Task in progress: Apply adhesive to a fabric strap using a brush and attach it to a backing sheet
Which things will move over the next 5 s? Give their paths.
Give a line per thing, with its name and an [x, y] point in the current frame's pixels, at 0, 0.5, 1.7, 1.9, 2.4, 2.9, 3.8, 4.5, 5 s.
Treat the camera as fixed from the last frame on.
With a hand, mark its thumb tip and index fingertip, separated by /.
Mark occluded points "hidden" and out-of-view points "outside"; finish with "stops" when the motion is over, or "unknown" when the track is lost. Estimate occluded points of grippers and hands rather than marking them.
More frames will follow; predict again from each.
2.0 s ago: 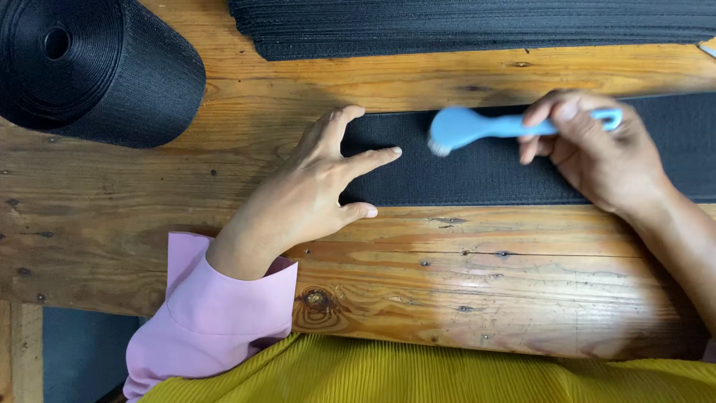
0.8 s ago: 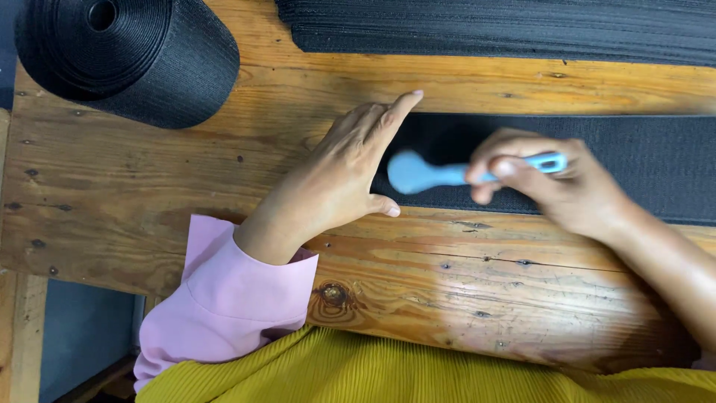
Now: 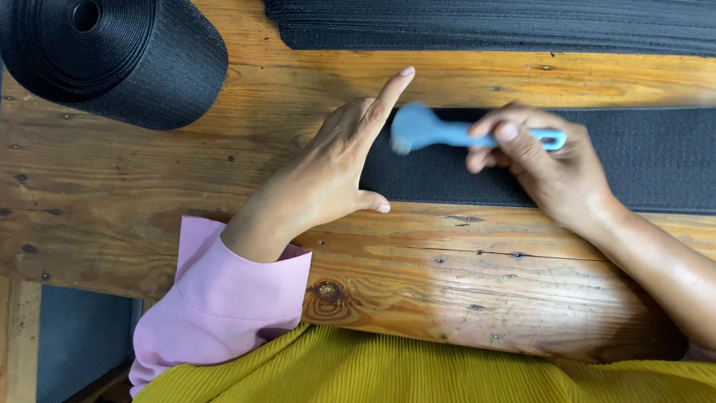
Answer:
light blue brush: [461, 134] [473, 116] [456, 131] [463, 147] [443, 168] [442, 162] [567, 107] [511, 142] [510, 143]
black fabric strap: [593, 157] [593, 157] [593, 157] [593, 157] [593, 157] [593, 157] [593, 157] [582, 179] [541, 167]
left hand: [387, 217]/[403, 78] [334, 114]/[339, 50] [378, 190]/[379, 118] [372, 188]/[381, 116] [370, 190]/[378, 117] [369, 201]/[378, 118] [358, 200]/[370, 119] [407, 203]/[421, 111] [358, 204]/[368, 106]
right hand: [503, 133]/[475, 138] [520, 110]/[490, 115] [497, 135]/[469, 134] [514, 134]/[481, 145] [480, 159]/[453, 168] [478, 156]/[451, 161] [635, 86]/[606, 98] [554, 113]/[528, 132] [553, 114]/[529, 131]

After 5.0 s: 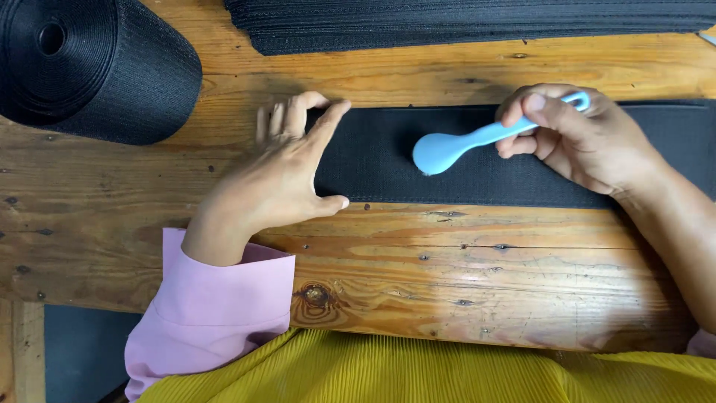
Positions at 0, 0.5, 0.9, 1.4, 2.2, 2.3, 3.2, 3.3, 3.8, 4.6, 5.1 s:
light blue brush: [490, 133] [553, 60] [574, 51] [583, 65] [542, 73] [580, 53] [554, 116] [568, 89] [641, 37] [690, 117] [691, 103]
black fabric strap: [492, 159] [474, 158] [466, 154] [463, 153] [428, 157] [426, 157] [420, 152] [417, 146] [425, 145] [455, 128] [408, 136]
left hand: [343, 205]/[345, 106] [365, 206]/[365, 108] [359, 207]/[355, 108] [354, 207]/[352, 110] [392, 197]/[384, 103] [385, 198]/[378, 103] [398, 204]/[392, 99] [389, 198]/[388, 108] [382, 197]/[387, 108] [383, 188]/[389, 107] [370, 199]/[385, 98]
right hand: [530, 101]/[508, 121] [619, 33]/[603, 55] [631, 24]/[606, 43] [648, 26]/[615, 51] [593, 44]/[573, 62] [645, 18]/[618, 40] [594, 71]/[572, 94] [617, 50]/[590, 72] [664, 51]/[652, 49] [549, 169]/[549, 143] [544, 151]/[542, 104]

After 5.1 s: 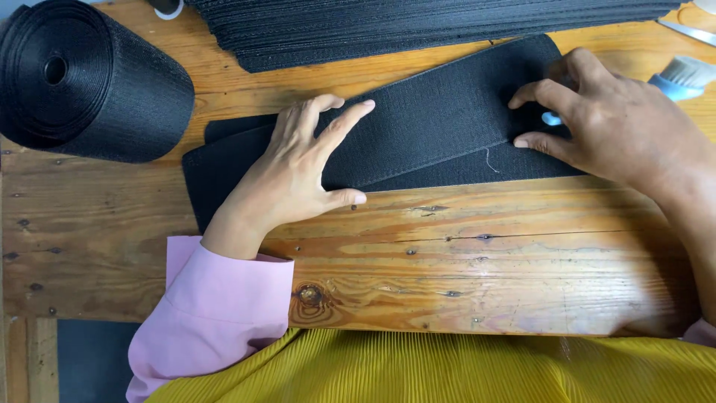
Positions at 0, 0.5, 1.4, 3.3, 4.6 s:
light blue brush: [657, 87] [652, 79] hidden hidden [666, 102]
black fabric strap: [383, 134] [377, 130] [370, 142] [379, 145] [404, 131]
left hand: [361, 200]/[367, 104] [357, 183]/[370, 107] [377, 189]/[397, 137] [392, 190]/[411, 139] [423, 169]/[431, 127]

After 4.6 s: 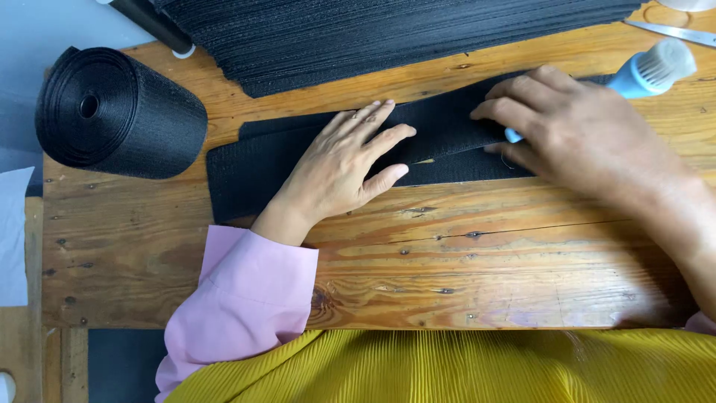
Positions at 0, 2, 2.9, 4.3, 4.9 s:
light blue brush: [620, 87] [700, 33] hidden [566, 168] [620, 110]
black fabric strap: [386, 134] [391, 150] [396, 148] [296, 117] [388, 159]
black strip with white printed backing: [425, 174] [425, 174] [425, 174] [413, 161] [422, 211]
left hand: [405, 168]/[412, 130] [425, 191]/[429, 128] [434, 189]/[428, 109] [385, 202]/[349, 163] [404, 205]/[431, 158]
right hand: [491, 153]/[478, 108] [631, 14]/[614, 34] [604, 79]/[609, 57] [536, 186]/[518, 155] [573, 144]/[588, 124]

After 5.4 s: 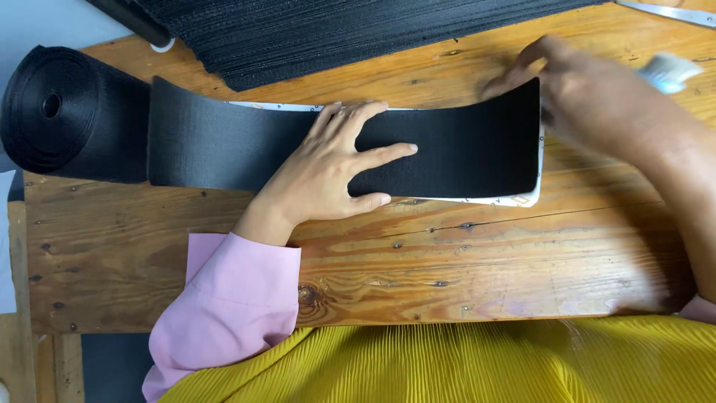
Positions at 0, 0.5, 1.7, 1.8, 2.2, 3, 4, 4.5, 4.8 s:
light blue brush: [649, 77] [552, 95] [697, 85] [564, 95] [582, 75] [530, 75] [560, 30] [558, 40] [519, 46]
black fabric strap: [349, 152] [358, 158] [374, 161] [373, 161] [359, 167] stops
black strip with white printed backing: [397, 198] [405, 199] [422, 94] [423, 93] [458, 169] [476, 164] stops
left hand: [387, 194]/[414, 149] [396, 198]/[406, 137] [448, 190]/[448, 119] [446, 185]/[447, 118] [443, 178]/[436, 114] [458, 166]/[456, 119] [456, 169]/[451, 119] stops
right hand: [529, 113]/[481, 93] [540, 134]/[514, 108] [561, 112]/[532, 47] [552, 129]/[535, 53] [543, 87]/[530, 39] [565, 17]/[546, 48] outside/[606, 20] [596, 12]/[584, 32] [557, 26]/[536, 38]

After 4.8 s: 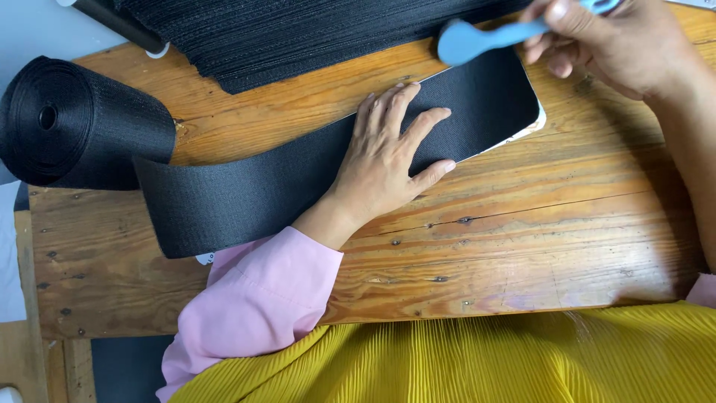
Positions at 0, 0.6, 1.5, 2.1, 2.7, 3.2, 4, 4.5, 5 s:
light blue brush: [512, 35] [511, 42] [501, 107] [504, 55] [507, 59] [524, 48] [518, 73] [450, 159] [494, 93]
black fabric strap: [356, 160] [356, 160] [356, 160] [356, 160] [356, 160] [361, 158] [392, 151] [392, 152] [397, 149]
black strip with white printed backing: [468, 158] [468, 158] [468, 158] [468, 158] [468, 158] [468, 158] [427, 186] stops
left hand: [452, 162]/[444, 112] [455, 164]/[427, 76] [457, 169]/[430, 79] [459, 168]/[431, 79] [454, 166]/[435, 79] [395, 193]/[389, 93] [420, 192]/[406, 96] [421, 194]/[398, 89] [423, 194]/[397, 87]
right hand: [550, 12]/[529, 26] [552, 5]/[524, 34] [513, 54]/[497, 85] [536, 11]/[511, 47] [546, 23]/[539, 43] [563, 16]/[560, 64] [530, 54]/[552, 59] [446, 165]/[463, 144] [516, 36]/[497, 71]

